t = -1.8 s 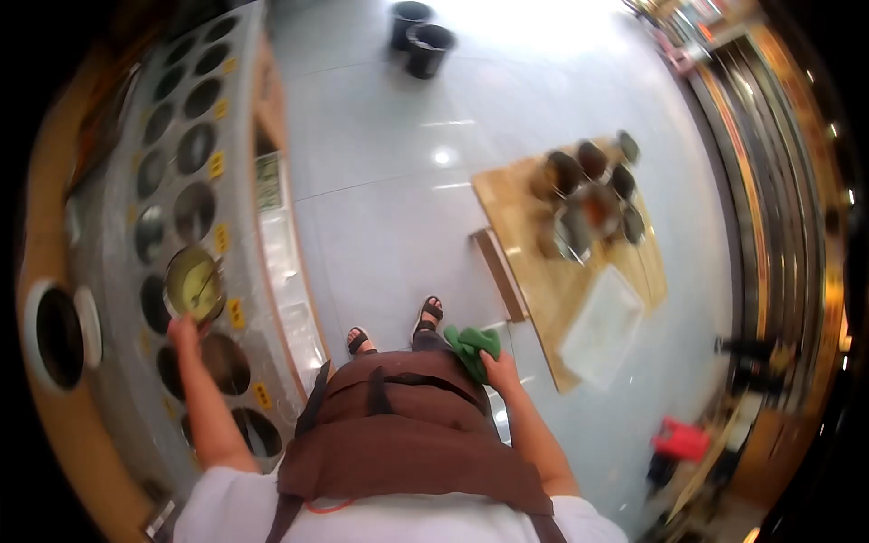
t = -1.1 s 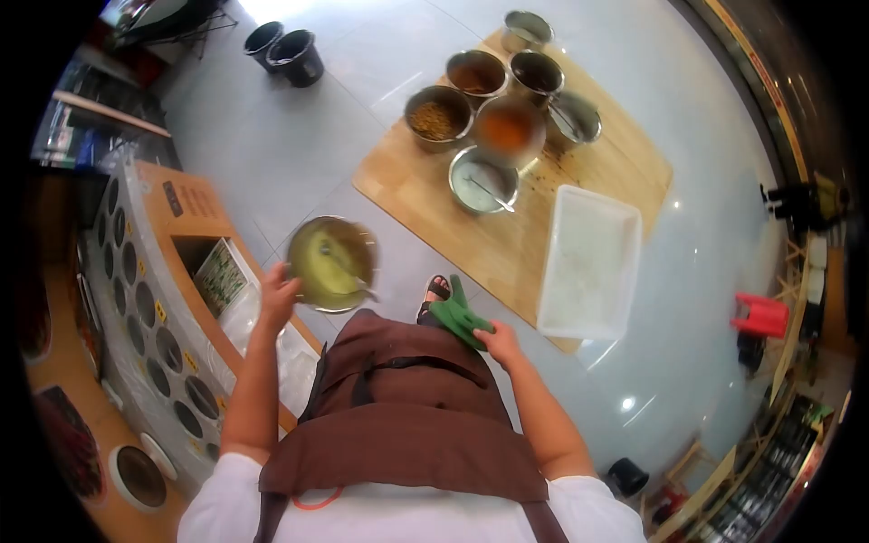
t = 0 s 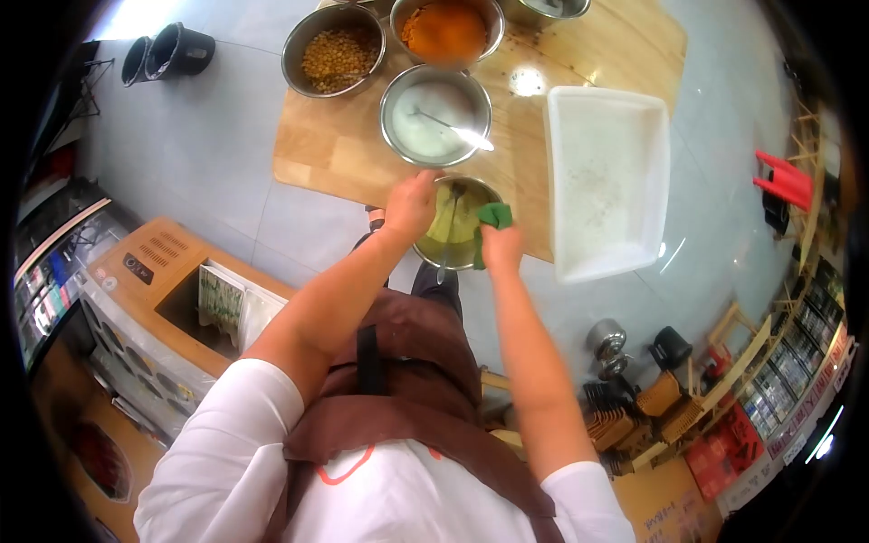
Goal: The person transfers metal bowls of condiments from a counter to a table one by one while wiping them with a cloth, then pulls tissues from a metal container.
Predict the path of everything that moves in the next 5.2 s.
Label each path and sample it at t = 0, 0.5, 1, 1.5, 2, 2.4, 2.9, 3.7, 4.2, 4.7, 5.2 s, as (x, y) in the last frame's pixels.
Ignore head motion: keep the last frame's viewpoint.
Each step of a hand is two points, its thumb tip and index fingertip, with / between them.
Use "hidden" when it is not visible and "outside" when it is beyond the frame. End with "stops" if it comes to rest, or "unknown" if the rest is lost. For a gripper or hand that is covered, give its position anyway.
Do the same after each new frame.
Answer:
metal bowl of yellow-green paste: (455, 223) (452, 225) (463, 224) (447, 253) (443, 239) (388, 234) (310, 146) stops
green cloth: (493, 220) (490, 213) (479, 250) (464, 217) (473, 249) (424, 277) (430, 285) (573, 338) (669, 233) (664, 220) (705, 174)
white plastic tray: (608, 182) (608, 182) (608, 182) (608, 182) (608, 182) (608, 182) (608, 182) (608, 182) (607, 182) (630, 174) (686, 114)
left hand: (430, 189)/(440, 174) (426, 194)/(427, 176) (428, 205)/(430, 191) (428, 225)/(410, 227) (412, 244)/(420, 254) (365, 252)/(376, 254) (304, 168)/(313, 178) (408, 272)/(410, 258) (560, 197)/(537, 171) (595, 150)/(588, 149) (655, 56)/(645, 61)
right hand: (480, 225)/(492, 219) (485, 221)/(487, 204) (471, 246)/(479, 237) (476, 229)/(468, 210) (465, 251)/(468, 240) (416, 264)/(416, 262) (423, 275)/(426, 274) (600, 327)/(596, 319) (672, 225)/(675, 233) (668, 195)/(669, 200) (712, 153)/(714, 160)

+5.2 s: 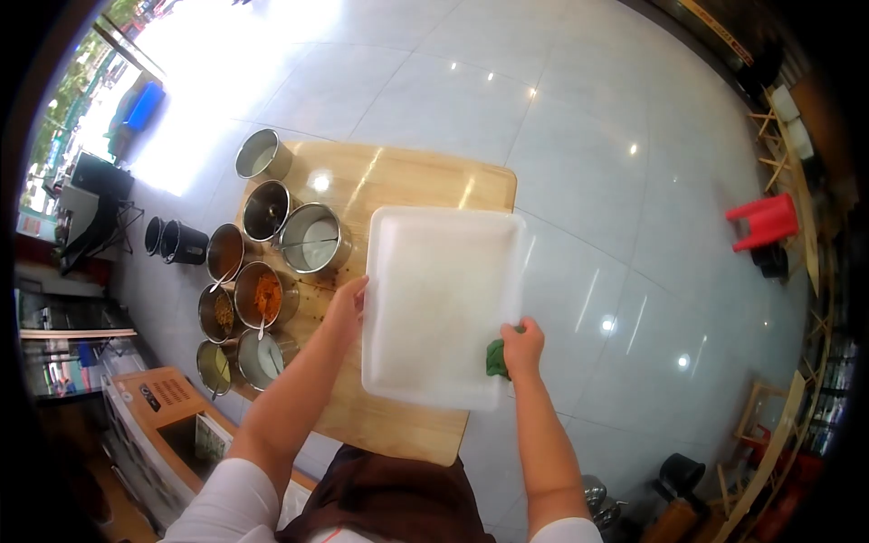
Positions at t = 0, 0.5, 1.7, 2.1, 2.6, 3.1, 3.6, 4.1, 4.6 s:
green cloth: (497, 357) (505, 304) hidden hidden (340, 537) outside outside (380, 508) (363, 386)
white plastic tray: (441, 307) (454, 254) hidden hidden hidden hidden (451, 262) stops
metal bowl of minced garlic: hidden hidden outside outside outside outside outside (241, 518) (307, 432)
left hand: (363, 278)/(375, 280) (388, 213)/(404, 218) outside outside outside outside outside (238, 539)/(237, 533) (282, 442)/(282, 439)
right hand: (507, 327)/(517, 333) (514, 275)/(519, 279) (224, 537)/(219, 521) outside/(335, 533) outside/(351, 537) outside outside (373, 499)/(380, 489) (360, 382)/(367, 378)

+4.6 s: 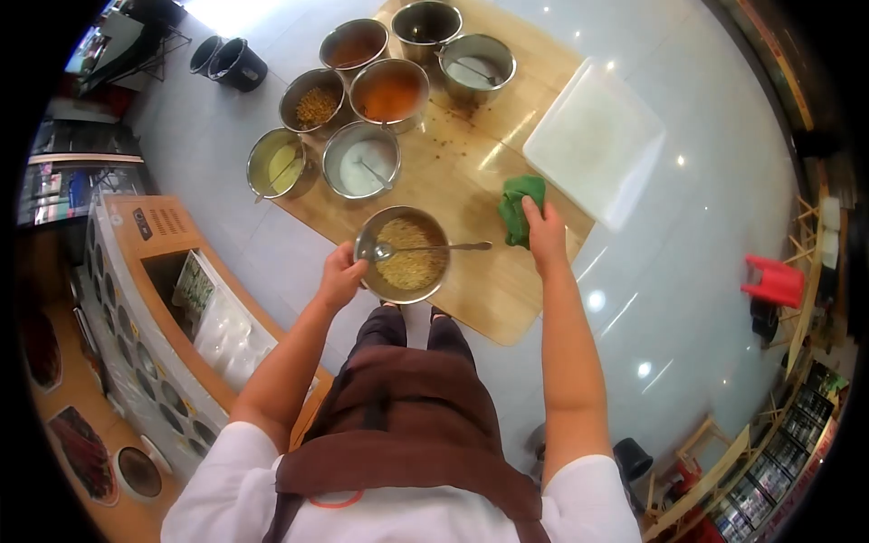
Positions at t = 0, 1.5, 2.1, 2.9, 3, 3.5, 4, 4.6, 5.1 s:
green cloth: (520, 208) (448, 222) (475, 263) (482, 266) (473, 266) (480, 233) (455, 250) (448, 206) (475, 323)
metal bowl of minced garlic: (403, 254) (422, 257) (450, 249) (455, 250) (455, 240) (449, 234) (453, 159) (447, 136) (447, 136)
left hand: (363, 261)/(364, 258) (420, 210)/(428, 191) (415, 246)/(413, 225) (425, 235)/(429, 216) (421, 239)/(419, 220) (421, 242)/(422, 246) (435, 175)/(444, 183) (369, 337)/(372, 339) (342, 399)/(341, 391)
right hand: (526, 199)/(522, 202) (458, 232)/(457, 214) (463, 267)/(473, 260) (464, 267)/(474, 261) (454, 267)/(462, 264) (474, 244)/(479, 239) (475, 243)/(486, 238) (444, 226)/(450, 201) (484, 334)/(469, 318)

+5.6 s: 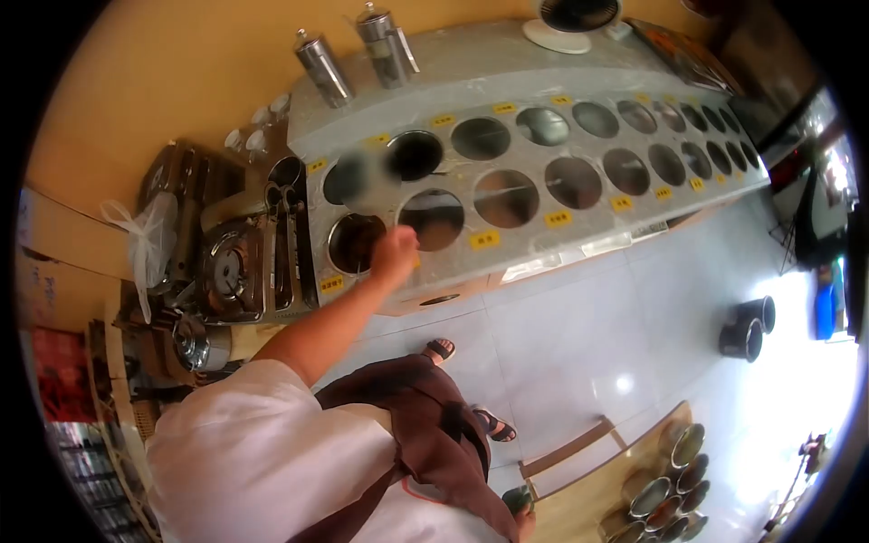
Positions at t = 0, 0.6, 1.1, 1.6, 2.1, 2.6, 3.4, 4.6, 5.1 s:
green cloth: (516, 501) (489, 491) (446, 483) (459, 502) (517, 532) outside outside (558, 513) (574, 531)
metal bowl of dark sauce: (413, 155) (407, 148) (414, 156) (414, 139) (501, 148) (625, 509) (616, 538) (620, 532) (617, 530)
small metal sauce ladle: (437, 172) (437, 175) (435, 181) (479, 271) (531, 390) (572, 496) (581, 532) (583, 519) (573, 534)
left hand: (412, 239)/(413, 236) (386, 163)/(383, 158) (398, 167)/(391, 167) (384, 154)/(379, 143) (451, 130)/(453, 140) (627, 470)/(624, 468) (606, 517)/(611, 510) (607, 511)/(609, 509) (600, 510)/(602, 512)
right hand: (530, 502)/(527, 507) (496, 494)/(491, 506) (466, 501)/(454, 507) (478, 505)/(477, 514) outside outside outside (569, 518)/(564, 515) (578, 526)/(572, 526)

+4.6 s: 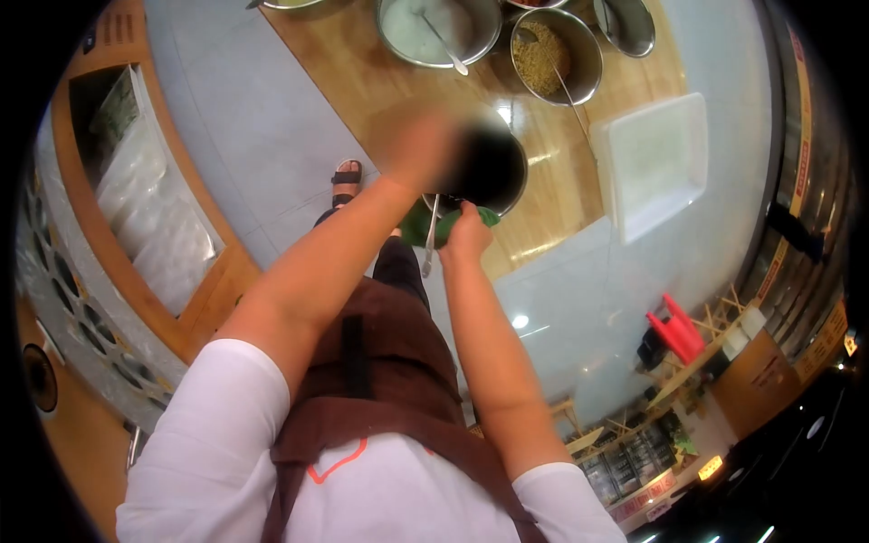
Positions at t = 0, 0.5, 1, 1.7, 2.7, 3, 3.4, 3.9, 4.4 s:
green cloth: (448, 224) (509, 179) (472, 227) (466, 230) (492, 221) (456, 263) (435, 283) (452, 290) (434, 239)
metal bowl of dark sauce: (477, 168) (473, 170) (495, 179) (492, 192) (499, 214) (501, 231) (528, 242) stops
small metal sauce ladle: (432, 231) (476, 236) (457, 243) (447, 274) (407, 246) (417, 209) (421, 220) (462, 223) (479, 209)
left hand: (458, 134)/(458, 123) (466, 132)/(474, 124) (443, 143)/(443, 128) (468, 154)/(481, 142) (468, 162)/(479, 154) (452, 173)/(448, 139) (401, 226)/(394, 233) (436, 252)/(437, 264) (422, 253)/(418, 269)
right hand: (465, 200)/(462, 203) (493, 177)/(497, 179) (488, 199)/(491, 199) (474, 208)/(473, 211) (477, 209)/(485, 211) (472, 234)/(465, 233) (459, 254)/(446, 249) (487, 273)/(461, 260) (436, 240)/(442, 230)

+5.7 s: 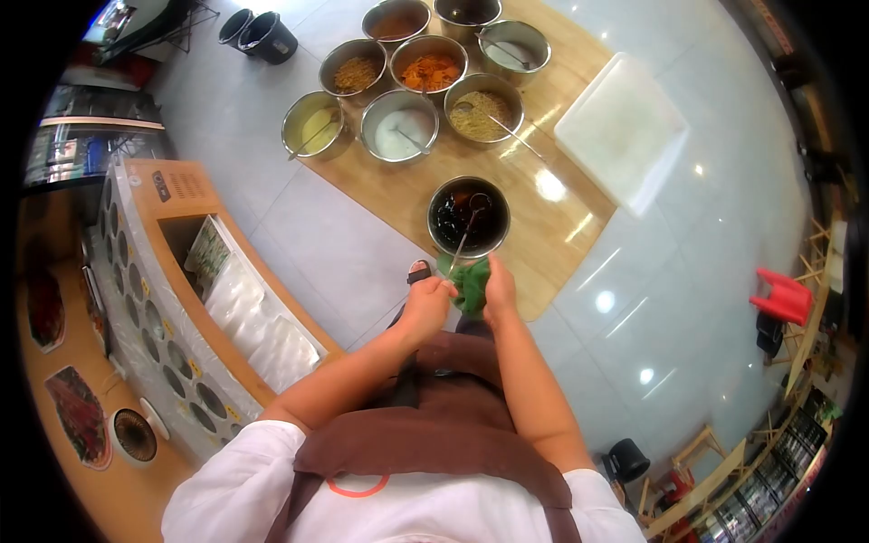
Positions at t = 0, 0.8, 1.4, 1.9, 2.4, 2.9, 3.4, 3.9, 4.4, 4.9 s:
green cloth: (470, 284) (466, 266) (460, 305) (480, 327) (504, 330) (305, 327) (160, 321) (144, 269) (145, 266) (223, 345)
small metal sauce ladle: (464, 235) (492, 224) (475, 237) (455, 232) (451, 230) hidden hidden hidden hidden hidden
left hand: (447, 284)/(452, 293) (452, 295)/(458, 308) (443, 287)/(447, 298) (440, 266)/(449, 275) (441, 251)/(428, 256) (267, 298)/(292, 289) (156, 321)/(160, 310) (132, 275)/(136, 257) (133, 237)/(153, 227) (227, 332)/(257, 338)
right hand: (492, 250)/(477, 257) (488, 228)/(474, 233) (485, 244)/(441, 253) (530, 271)/(469, 280) (581, 265)/(483, 269) (313, 218)/(241, 262) (136, 246)/(136, 262) (139, 182)/(146, 192) (147, 218)/(161, 183) (351, 481)/(357, 421)

